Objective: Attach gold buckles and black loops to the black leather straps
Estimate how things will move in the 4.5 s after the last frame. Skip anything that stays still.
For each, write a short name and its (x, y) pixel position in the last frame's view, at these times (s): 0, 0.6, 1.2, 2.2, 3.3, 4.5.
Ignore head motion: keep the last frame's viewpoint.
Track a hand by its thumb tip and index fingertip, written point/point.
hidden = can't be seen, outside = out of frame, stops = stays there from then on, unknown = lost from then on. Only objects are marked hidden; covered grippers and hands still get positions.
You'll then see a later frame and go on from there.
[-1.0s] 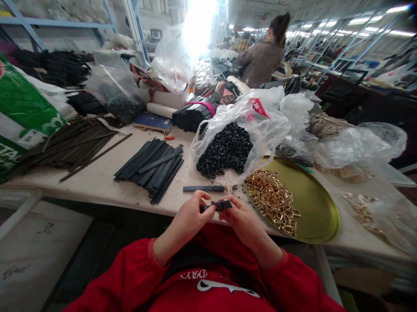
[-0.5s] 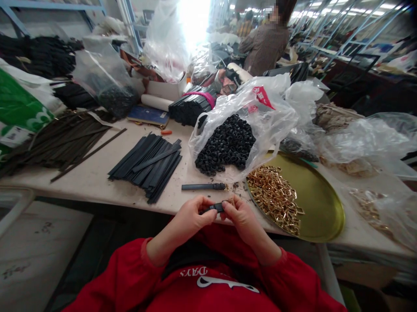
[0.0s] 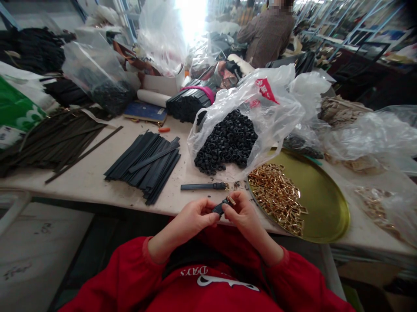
black leather strap with gold buckle: (220, 208) (222, 222) (198, 192) (201, 196) stops
black leather strap: hidden hidden hidden (198, 211) (216, 207) (220, 198)
small black loop: hidden hidden hidden (224, 173) (226, 199) hidden
left hand: (219, 217)/(220, 212) (223, 224)/(221, 216) (180, 161)/(179, 161) (209, 201)/(213, 194) (210, 210)/(208, 220) (218, 201)/(217, 206)
right hand: (223, 205)/(230, 202) (226, 216)/(222, 218) (219, 193)/(219, 182) (227, 173)/(228, 173) (227, 203)/(228, 197) (261, 172)/(259, 173)

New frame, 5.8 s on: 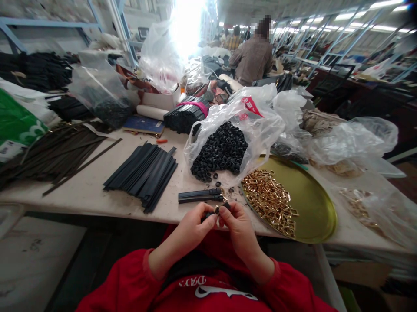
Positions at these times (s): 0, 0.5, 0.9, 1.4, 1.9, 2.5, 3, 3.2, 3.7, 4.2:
black leather strap: (211, 214) (216, 216) (217, 219) (210, 199) (208, 193) (213, 208) (210, 216) (213, 213) (217, 228) (217, 224)
gold buckle: (218, 210) (227, 206) (213, 221) hidden hidden (211, 211) (217, 214) (227, 206) hidden hidden
small black loop: hidden hidden hidden (218, 183) (218, 183) (214, 208) hidden hidden hidden hidden
left hand: (216, 217)/(217, 217) (216, 218)/(213, 227) (217, 226)/(212, 231) (211, 205)/(210, 207) (207, 193)/(207, 199) (209, 212)/(211, 204) (213, 217)/(209, 216) (215, 217)/(213, 215) (218, 232)/(219, 226) (214, 229)/(218, 225)
right hand: (220, 210)/(223, 214) (222, 212)/(222, 218) (215, 221)/(221, 222) (221, 187)/(218, 190) (218, 180)/(216, 181) (224, 199)/(215, 206) (217, 214)/(219, 219) (219, 207)/(224, 209) (221, 229)/(218, 230) (220, 224)/(217, 223)

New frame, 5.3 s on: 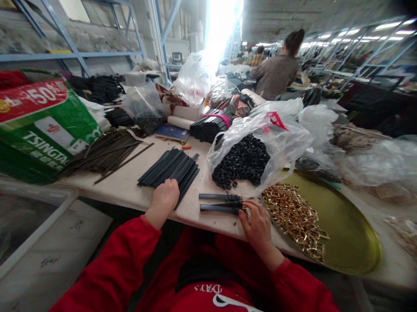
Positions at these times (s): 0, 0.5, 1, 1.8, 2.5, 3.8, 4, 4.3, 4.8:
black leather strap: (222, 210) (213, 208) stops
black leather strap: hidden (213, 243) (214, 215) (227, 187) (232, 200) (238, 214) (243, 220) (244, 221) (242, 212)
gold buckle: hidden hidden hidden hidden hidden (248, 221) (255, 213) (242, 221) (239, 216)
small black loop: hidden hidden hidden (239, 180) (236, 199) hidden hidden hidden hidden
left hand: (174, 187)/(173, 188) (207, 204)/(210, 204) (223, 192)/(226, 199) (227, 189)/(230, 194) (231, 199)/(232, 207) (241, 219)/(240, 224) (242, 223)/(241, 234) (242, 226)/(243, 230) (242, 215)/(237, 221)
right hand: (242, 212)/(243, 205) (227, 219)/(219, 228) (244, 179)/(241, 178) (240, 177)/(241, 180) (244, 203)/(246, 195) (250, 223)/(249, 216) (261, 221)/(259, 215) (247, 223)/(248, 223) (245, 210)/(243, 216)

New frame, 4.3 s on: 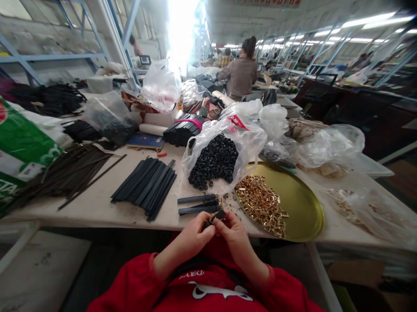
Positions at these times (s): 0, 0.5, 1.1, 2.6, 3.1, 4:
black leather strap: (214, 219) (214, 211) (212, 209) (203, 201) (209, 209) (212, 222)
gold buckle: (212, 219) (211, 215) (207, 211) hidden (205, 210) hidden
small black loop: hidden hidden hidden (203, 200) (210, 209) hidden
left hand: (213, 224)/(215, 227) (213, 214)/(209, 220) (208, 214)/(206, 221) (204, 204)/(205, 210) (206, 212)/(204, 205) (214, 226)/(215, 222)
right hand: (214, 220)/(218, 220) (215, 209)/(216, 214) (208, 208)/(213, 212) (205, 200)/(205, 200) (216, 202)/(210, 208) (214, 220)/(213, 221)

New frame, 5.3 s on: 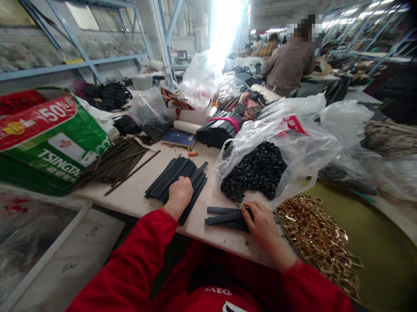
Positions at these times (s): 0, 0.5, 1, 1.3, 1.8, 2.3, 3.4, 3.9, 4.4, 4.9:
black leather strap: hidden (211, 207) (230, 248) (230, 239) (240, 210) (246, 229) (252, 221) (251, 217) (246, 222) (248, 234)
gold buckle: hidden hidden hidden hidden hidden hidden hidden (272, 218) (255, 229) (254, 231)
small black loop: hidden hidden hidden hidden (251, 205) (253, 230) hidden hidden hidden hidden
left hand: (189, 185)/(187, 186) (221, 214)/(215, 211) (242, 222)/(246, 223) (239, 217)/(244, 215) (238, 213)/(239, 222) (241, 233)/(241, 239) (249, 222)/(244, 234) (255, 223)/(252, 228) (249, 231)/(245, 235) (247, 239)/(247, 248)
right hand: (244, 210)/(242, 206) (251, 215)/(246, 220) (257, 191)/(254, 189) (255, 185)/(252, 184) (254, 204)/(249, 200) (259, 230)/(253, 224) (299, 200)/(298, 202) (282, 219)/(279, 220) (254, 234)/(254, 225) (259, 232)/(257, 228)

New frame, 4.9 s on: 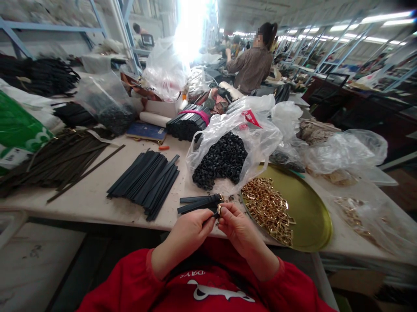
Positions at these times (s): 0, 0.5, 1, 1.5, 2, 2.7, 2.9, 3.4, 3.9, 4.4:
black leather strap: (214, 214) (215, 216) (219, 214) (221, 218) (213, 205) (210, 191) (211, 201) (214, 211) (215, 212) (213, 220)
small black loop: hidden hidden hidden hidden hidden (221, 183) (215, 199) (217, 211) hidden hidden
left hand: (214, 218)/(214, 226) (216, 220)/(215, 228) (214, 220)/(215, 228) (217, 221)/(214, 229) (214, 209)/(211, 204) (209, 193)/(209, 201) (211, 200)/(210, 207) (215, 214)/(215, 220) (211, 217)/(213, 208) (213, 221)/(208, 217)
right hand: (222, 210)/(222, 208) (220, 214)/(222, 219) (224, 207)/(222, 214) (220, 219)/(223, 218) (221, 190)/(216, 204) (219, 186)/(224, 187) (218, 198)/(221, 201) (220, 209)/(213, 204) (221, 210)/(216, 211) (220, 223)/(219, 222)

